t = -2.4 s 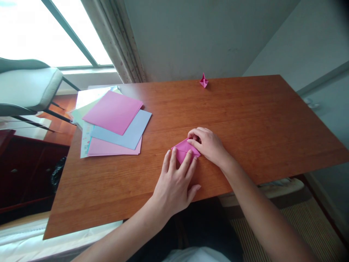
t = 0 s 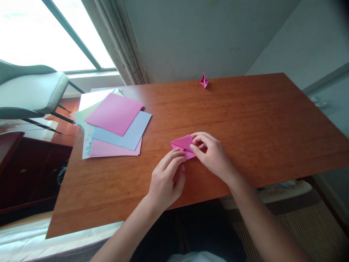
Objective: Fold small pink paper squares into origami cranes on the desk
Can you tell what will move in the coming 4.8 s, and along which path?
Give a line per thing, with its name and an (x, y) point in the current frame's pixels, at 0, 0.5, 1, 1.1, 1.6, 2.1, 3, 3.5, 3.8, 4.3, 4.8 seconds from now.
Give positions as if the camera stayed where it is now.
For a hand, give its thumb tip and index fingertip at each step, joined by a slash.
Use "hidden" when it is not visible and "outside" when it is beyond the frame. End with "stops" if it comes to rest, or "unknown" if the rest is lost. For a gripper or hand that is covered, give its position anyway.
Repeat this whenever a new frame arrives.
folded pink origami paper: (184, 146) (181, 149) (183, 153) (183, 154) (188, 156) (188, 156) (186, 155) (184, 152) (185, 151) (185, 151) (188, 155)
left hand: (181, 169)/(189, 161) (184, 167)/(182, 147) (179, 154)/(180, 153) (180, 155)/(182, 155) (173, 166)/(187, 156) (180, 165)/(187, 160) (182, 167)/(187, 162) (176, 158)/(181, 148) (179, 162)/(184, 149) (182, 168)/(185, 154) (181, 167)/(185, 164)
right hand: (193, 145)/(193, 148) (188, 156)/(190, 138) (197, 151)/(196, 139) (195, 152)/(192, 145) (194, 148)/(191, 142) (196, 153)/(191, 148) (196, 162)/(190, 163) (191, 151)/(187, 151) (191, 150)/(188, 150) (194, 154)/(191, 155) (198, 164)/(193, 163)

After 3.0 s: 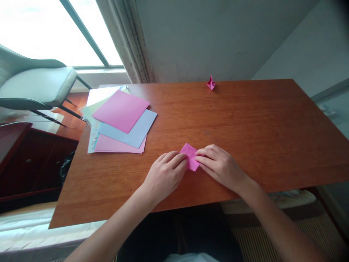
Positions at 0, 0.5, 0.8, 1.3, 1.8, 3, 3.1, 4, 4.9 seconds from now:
left hand: (185, 167)/(190, 163) (180, 158)/(185, 148) (183, 163)/(189, 150) (186, 168)/(189, 154) (184, 167)/(188, 164) (192, 173)/(195, 155) (195, 177)/(197, 156) (206, 179)/(197, 154) (212, 182)/(197, 154)
right hand: (200, 164)/(193, 164) (195, 152)/(191, 152) (195, 151)/(192, 151) (198, 155)/(195, 156) (201, 165)/(196, 165) (197, 150)/(196, 152) (197, 149)/(196, 151) (190, 141)/(185, 146) (191, 144)/(187, 145)

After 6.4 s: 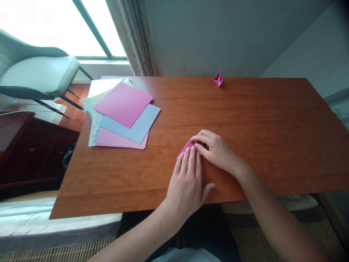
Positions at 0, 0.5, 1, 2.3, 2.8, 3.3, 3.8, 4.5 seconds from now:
left hand: (214, 184)/(200, 153) (210, 180)/(199, 153) (190, 166)/(199, 154) (186, 154)/(197, 150) (173, 153)/(188, 142) (199, 181)/(195, 158) (195, 180)/(192, 157) (183, 162)/(190, 146)
right hand: (196, 143)/(191, 144) (209, 148)/(201, 147) (201, 151)/(195, 146) (205, 154)/(196, 149) (206, 155)/(197, 149) (206, 154)/(197, 148) (209, 154)/(197, 149) (203, 154)/(201, 155)

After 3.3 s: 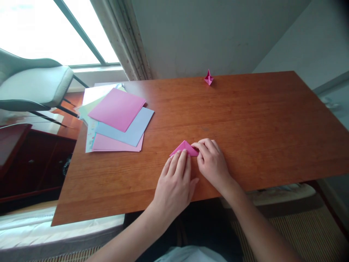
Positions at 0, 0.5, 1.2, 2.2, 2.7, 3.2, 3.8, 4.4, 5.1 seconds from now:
folded pink origami paper: (185, 148) (186, 148) (187, 148) (191, 143) (187, 148) (186, 148) stops
left hand: (195, 178)/(190, 156) (192, 177)/(187, 156) (179, 161)/(184, 145) (191, 154)/(191, 134) (191, 153)/(193, 139) (191, 152)/(194, 138) (189, 152)/(193, 139) stops
right hand: (201, 152)/(192, 147) (203, 151)/(192, 148) (197, 152)/(195, 153) (199, 150)/(202, 134) (194, 152)/(191, 139) (192, 154)/(187, 142) (191, 155)/(184, 145) stops

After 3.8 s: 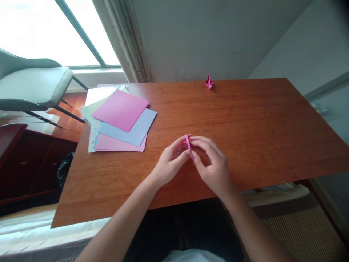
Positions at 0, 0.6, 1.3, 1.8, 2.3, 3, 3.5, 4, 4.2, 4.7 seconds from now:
folded pink origami paper: (189, 146) (188, 144) (189, 145) (193, 143) (198, 152) (201, 148) (194, 150) (191, 151) stops
left hand: (193, 151)/(196, 139) (194, 150)/(194, 137) (194, 149)/(194, 137) (194, 151)/(194, 136) (190, 148)/(195, 144) (191, 155)/(192, 139) (187, 157)/(196, 143) (184, 155)/(192, 141) stops
right hand: (195, 154)/(189, 144) (196, 154)/(189, 144) (197, 153)/(189, 143) (201, 151)/(196, 136) (197, 154)/(194, 154) (203, 148)/(199, 141) (196, 149)/(193, 142) (195, 153)/(190, 143) (194, 153)/(191, 141) (193, 153)/(192, 140)

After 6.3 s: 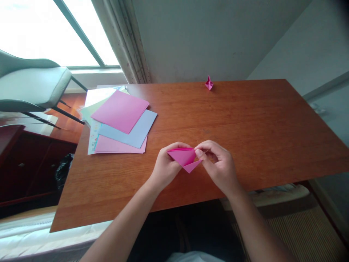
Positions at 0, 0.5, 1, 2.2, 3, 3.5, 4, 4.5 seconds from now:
folded pink origami paper: (185, 158) (187, 160) (185, 164) (180, 152) (194, 149) stops
left hand: (194, 157)/(193, 153) (194, 160)/(193, 159) (197, 162)/(190, 164) (179, 155)/(183, 151) (187, 154)/(194, 151) (189, 155)/(191, 137) (188, 153)/(194, 143) (198, 158)/(194, 147)
right hand: (198, 151)/(195, 155) (200, 152)/(198, 157) (196, 162)/(194, 158) (185, 166)/(186, 151) (204, 153)/(196, 143) (204, 151)/(195, 143) (205, 154)/(197, 145) (199, 152)/(197, 147)

